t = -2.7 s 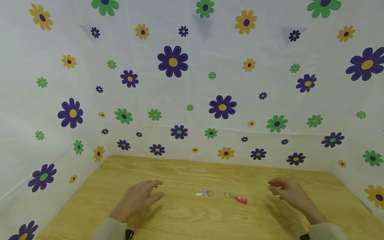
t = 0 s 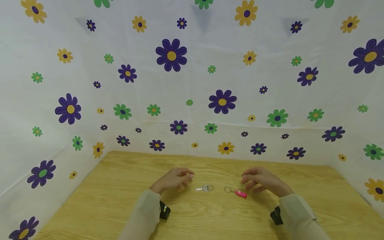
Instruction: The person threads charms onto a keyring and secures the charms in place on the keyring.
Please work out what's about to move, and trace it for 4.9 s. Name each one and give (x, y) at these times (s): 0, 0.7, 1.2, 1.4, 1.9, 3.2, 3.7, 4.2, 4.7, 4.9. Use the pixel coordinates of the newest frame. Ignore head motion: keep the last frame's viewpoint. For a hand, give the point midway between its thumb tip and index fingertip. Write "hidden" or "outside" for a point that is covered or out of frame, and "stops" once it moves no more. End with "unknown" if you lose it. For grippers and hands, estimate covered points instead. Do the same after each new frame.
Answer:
pink charm with keyring: (238, 193) (238, 193) (238, 193) (238, 193) (238, 193) (241, 193) (244, 192) (247, 192) stops
left hand: (194, 173) (201, 173) (206, 173) (206, 175) (207, 180) (208, 186) (209, 184) (208, 184) (211, 182) (211, 182)
right hand: (242, 176) (238, 178) (237, 181) (236, 182) (236, 186) stops

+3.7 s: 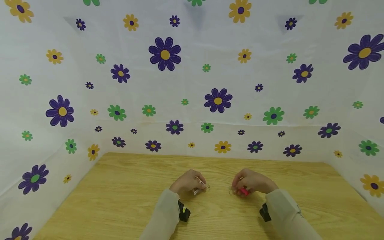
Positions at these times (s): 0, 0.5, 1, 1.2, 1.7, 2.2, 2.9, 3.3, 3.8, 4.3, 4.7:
silver key with ring: (202, 187) (200, 187) (202, 186) (202, 187) (204, 189) (206, 188) (209, 189) (210, 189) (209, 189) (210, 186) (210, 186)
pink charm with keyring: (241, 191) (244, 191) (245, 191) (245, 191) (243, 191) (239, 190) (234, 190) (233, 189) (234, 189) (233, 189) (231, 186)
left hand: (206, 184) (205, 184) (208, 182) (209, 182) (209, 182) (212, 182) (216, 184) (217, 183) (216, 184) stops
right hand: (234, 187) (234, 188) (234, 187) (233, 187) (232, 186) (228, 186) (223, 186) (222, 185) (223, 185) (223, 185) (222, 181)

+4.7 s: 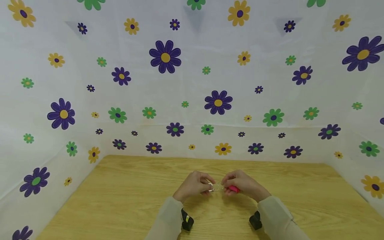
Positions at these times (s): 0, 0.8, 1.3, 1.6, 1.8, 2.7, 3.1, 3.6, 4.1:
left hand: (214, 184) (214, 181) (213, 182) (213, 183) (213, 183) (209, 179) stops
right hand: (222, 183) (221, 182) (219, 182) (220, 182) (220, 181) (227, 180) (231, 178) stops

